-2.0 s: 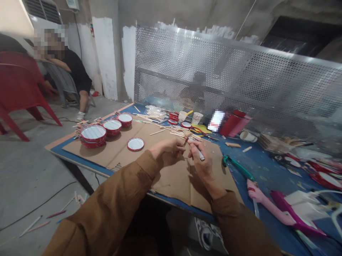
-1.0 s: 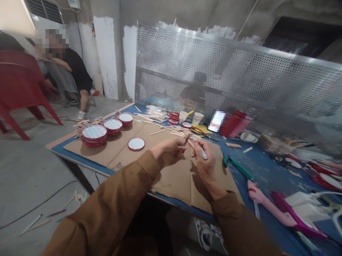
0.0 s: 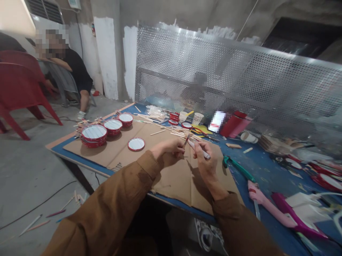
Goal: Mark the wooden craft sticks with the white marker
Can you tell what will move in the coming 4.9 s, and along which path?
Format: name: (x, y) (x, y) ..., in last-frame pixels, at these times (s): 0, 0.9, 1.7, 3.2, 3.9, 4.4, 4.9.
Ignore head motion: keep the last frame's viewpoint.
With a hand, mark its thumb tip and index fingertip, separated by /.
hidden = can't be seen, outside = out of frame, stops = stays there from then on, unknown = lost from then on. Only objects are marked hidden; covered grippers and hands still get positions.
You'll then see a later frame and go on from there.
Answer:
right hand: (195, 142)/(194, 147) (197, 141)/(197, 155) (194, 141)/(195, 153) (199, 140)/(197, 147) (194, 141)/(192, 144) (198, 140)/(196, 145) (196, 141)/(195, 149)

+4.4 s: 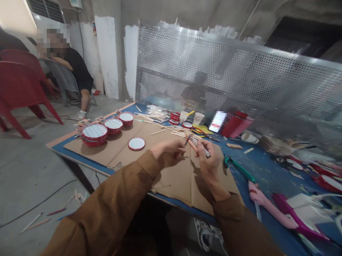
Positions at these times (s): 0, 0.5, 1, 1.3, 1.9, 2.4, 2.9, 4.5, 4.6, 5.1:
white marker: (203, 149) (203, 151) (201, 152) (201, 152) (202, 151) (201, 152) (200, 152) (204, 152) (206, 153) (200, 159)
right hand: (199, 140)/(197, 145) (196, 141)/(195, 150) (196, 141)/(196, 155) (195, 141)/(195, 153) (196, 141)/(196, 151) (194, 142)/(195, 153) (194, 142)/(194, 152) (199, 141)/(196, 149) (200, 141)/(195, 147) (192, 150)/(191, 152)

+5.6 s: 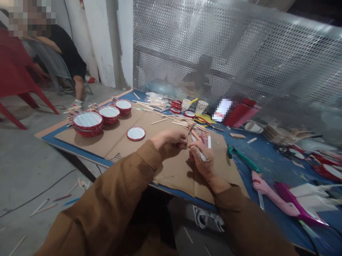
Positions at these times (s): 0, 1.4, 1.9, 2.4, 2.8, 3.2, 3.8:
right hand: (192, 145)/(188, 152) (194, 140)/(193, 141) stops

